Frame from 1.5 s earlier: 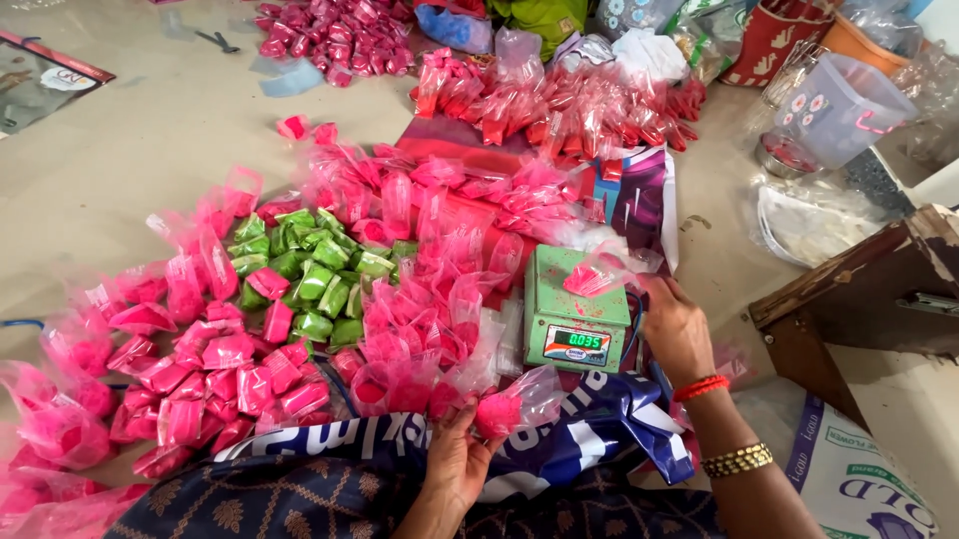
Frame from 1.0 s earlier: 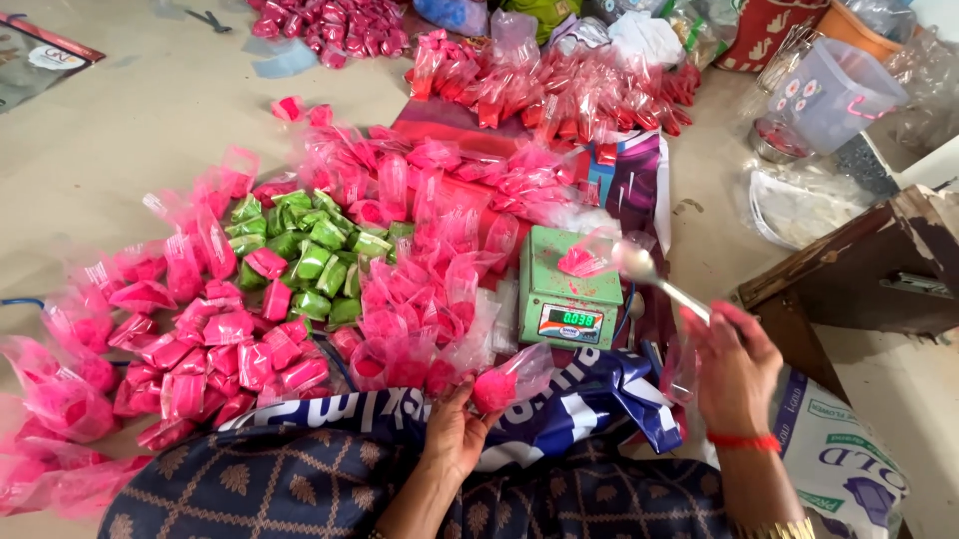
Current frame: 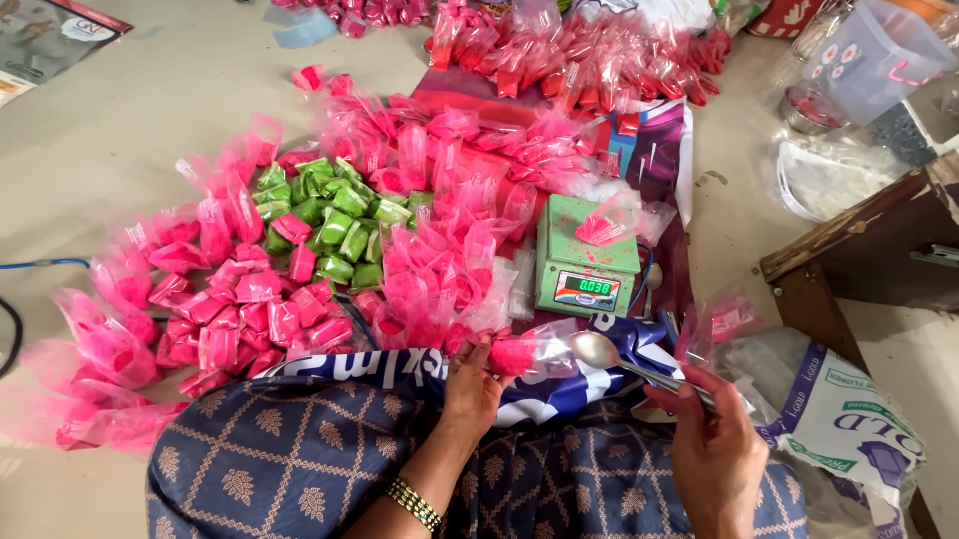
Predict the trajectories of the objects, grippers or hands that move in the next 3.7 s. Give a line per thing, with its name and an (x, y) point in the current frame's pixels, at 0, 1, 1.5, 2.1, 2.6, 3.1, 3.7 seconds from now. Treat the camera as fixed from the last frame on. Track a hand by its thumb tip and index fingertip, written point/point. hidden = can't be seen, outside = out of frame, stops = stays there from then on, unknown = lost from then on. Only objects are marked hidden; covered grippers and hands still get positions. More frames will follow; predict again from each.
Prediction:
steel spoon: (629, 365) (574, 380) (605, 373) (659, 338) (694, 231) (650, 230) (681, 319)
left hand: (483, 339)/(486, 335) (508, 344)/(513, 339) (492, 339)/(495, 333) (484, 338)/(485, 332) stops
right hand: (679, 388)/(682, 369) (619, 390)/(609, 382) (653, 394)/(643, 382) (716, 370)/(711, 359) (735, 249)/(732, 245) (667, 252)/(658, 229) (732, 354)/(730, 343)

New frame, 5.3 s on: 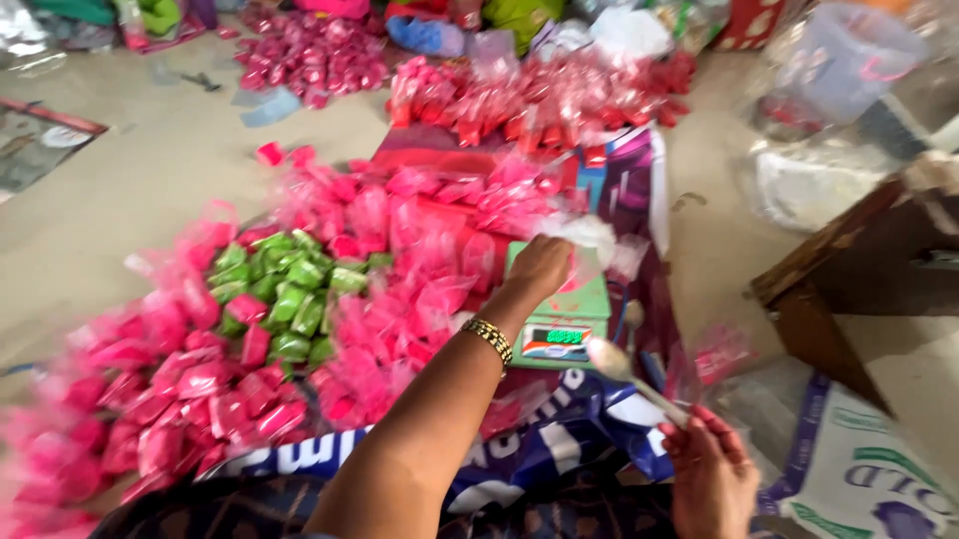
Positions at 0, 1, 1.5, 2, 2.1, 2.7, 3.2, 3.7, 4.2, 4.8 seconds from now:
steel spoon: (641, 386) (648, 408) (627, 406) (607, 405) (603, 405) (598, 394) (597, 404) (597, 413) (553, 393) (483, 414)
clear packet of pink powder: (569, 266) (473, 302) (383, 220) (387, 231) (374, 226) stops
left hand: (569, 261)/(570, 259) (451, 303)/(453, 297) (360, 207)/(355, 200) (367, 248)/(362, 227) (358, 270)/(353, 246) (245, 346)/(247, 340) (269, 342)/(253, 332) (273, 348)/(270, 345) (281, 355)/(278, 350) (286, 355)/(287, 350)
right hand: (700, 425)/(698, 412) (726, 411)/(717, 393) unknown

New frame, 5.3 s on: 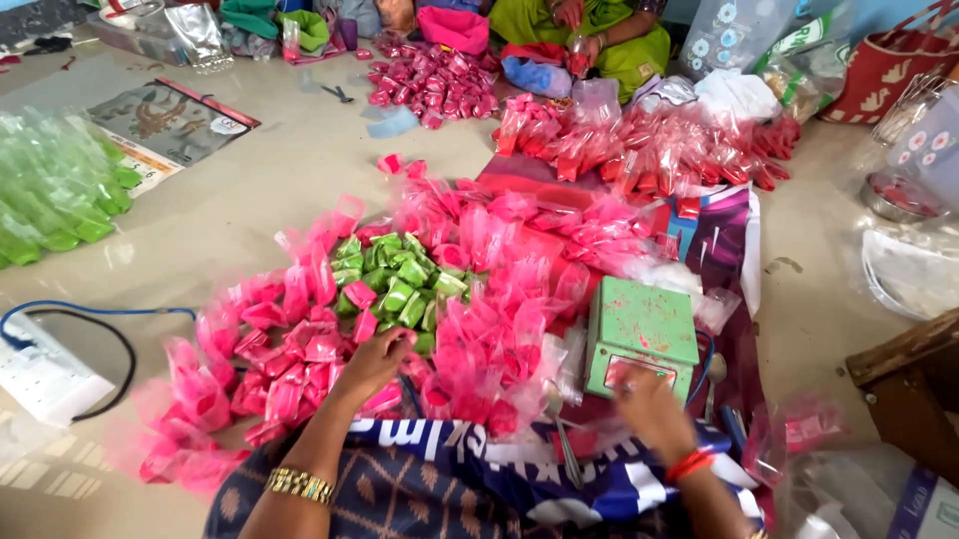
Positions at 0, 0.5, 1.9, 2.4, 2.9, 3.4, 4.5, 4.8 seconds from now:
clear packet of pink powder: hidden (635, 271) (556, 405) (515, 452) (588, 448) (524, 463) (536, 443) (537, 436)
left hand: (412, 340)/(413, 338) (417, 349)/(417, 343) (410, 353)/(412, 349) (482, 407)/(485, 392) (521, 428)/(523, 423) (492, 395)/(487, 386) (503, 421)/(534, 435) (501, 416)/(517, 422)
right hand: (615, 383)/(615, 376) (634, 279)/(651, 270) (586, 390)/(582, 376) (546, 468)/(560, 451) (609, 435)/(608, 429) (535, 461)/(543, 450) (557, 435)/(553, 448) (581, 428)/(583, 431)

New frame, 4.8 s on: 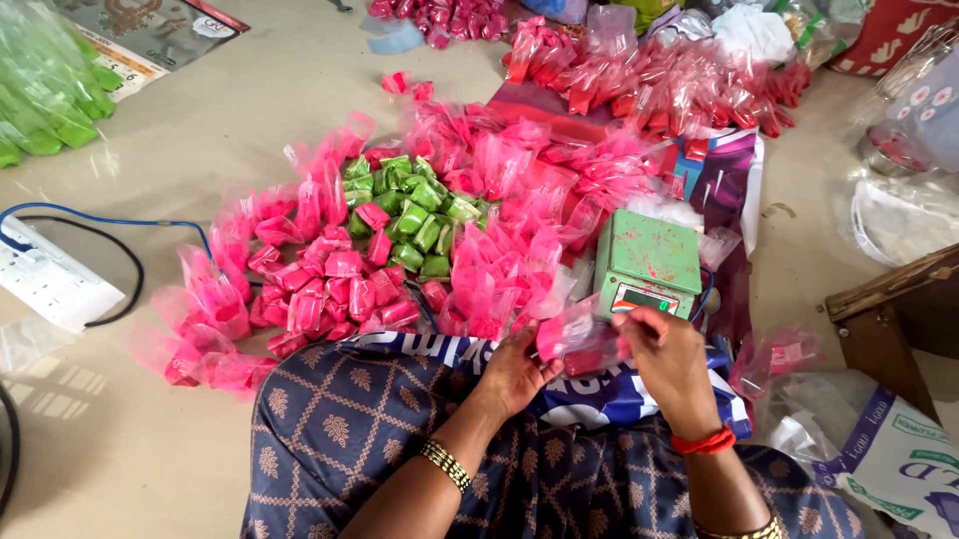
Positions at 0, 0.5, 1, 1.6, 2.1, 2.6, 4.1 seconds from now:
clear packet of pink powder: (568, 334) (576, 342) (587, 347) (586, 351) (602, 350) (589, 344) (524, 337)
left hand: (529, 321)/(543, 326) (534, 322)/(540, 316) (557, 332)/(558, 331) (562, 331)/(578, 341) (580, 357)/(590, 342) (564, 344)/(582, 335) (505, 294)/(511, 290)
right hand: (618, 320)/(617, 325) (610, 340)/(625, 322) (618, 321)/(625, 298) (595, 355)/(601, 286) (623, 324)/(639, 281) (605, 345)/(615, 286) (542, 346)/(537, 306)

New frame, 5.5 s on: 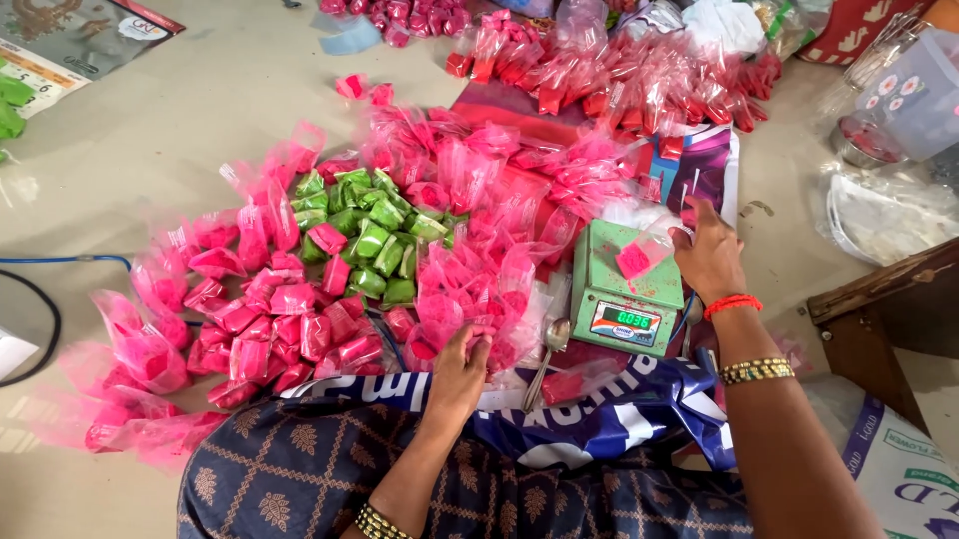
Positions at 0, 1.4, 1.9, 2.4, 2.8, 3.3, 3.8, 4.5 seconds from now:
steel spoon: (544, 367) (544, 367) (544, 367) (544, 367) (580, 371) (627, 377) (677, 383) (606, 401)
clear packet of pink powder: (569, 385) (569, 385) (572, 346) (520, 335) (526, 341) (518, 337) (526, 336) (548, 354)
left hand: (488, 336)/(492, 332) (510, 366)/(512, 362) (503, 349)/(520, 357) (489, 332)/(508, 332) (484, 334)/(498, 329) (480, 327)/(495, 324) (489, 331)/(506, 325) (512, 339)/(516, 335)
right hand: (673, 234)/(687, 201) (602, 363)/(625, 348) (591, 347)/(590, 312) (608, 348)/(601, 338) (530, 356)/(549, 348) (543, 366)/(543, 368) (712, 420)/(705, 397) (631, 422)/(628, 401)

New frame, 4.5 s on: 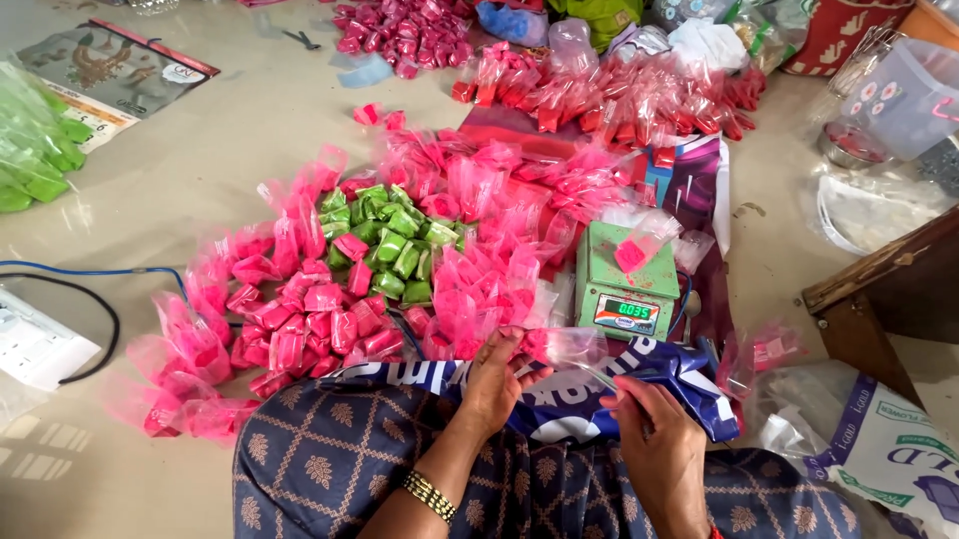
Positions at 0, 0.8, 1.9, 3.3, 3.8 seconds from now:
steel spoon: (596, 374) (601, 383) (609, 377) (729, 264) (717, 241)
right hand: (622, 396)/(619, 378) (632, 397)/(624, 386) (647, 394)/(636, 384) (777, 296)/(772, 288) (747, 250)/(743, 246)

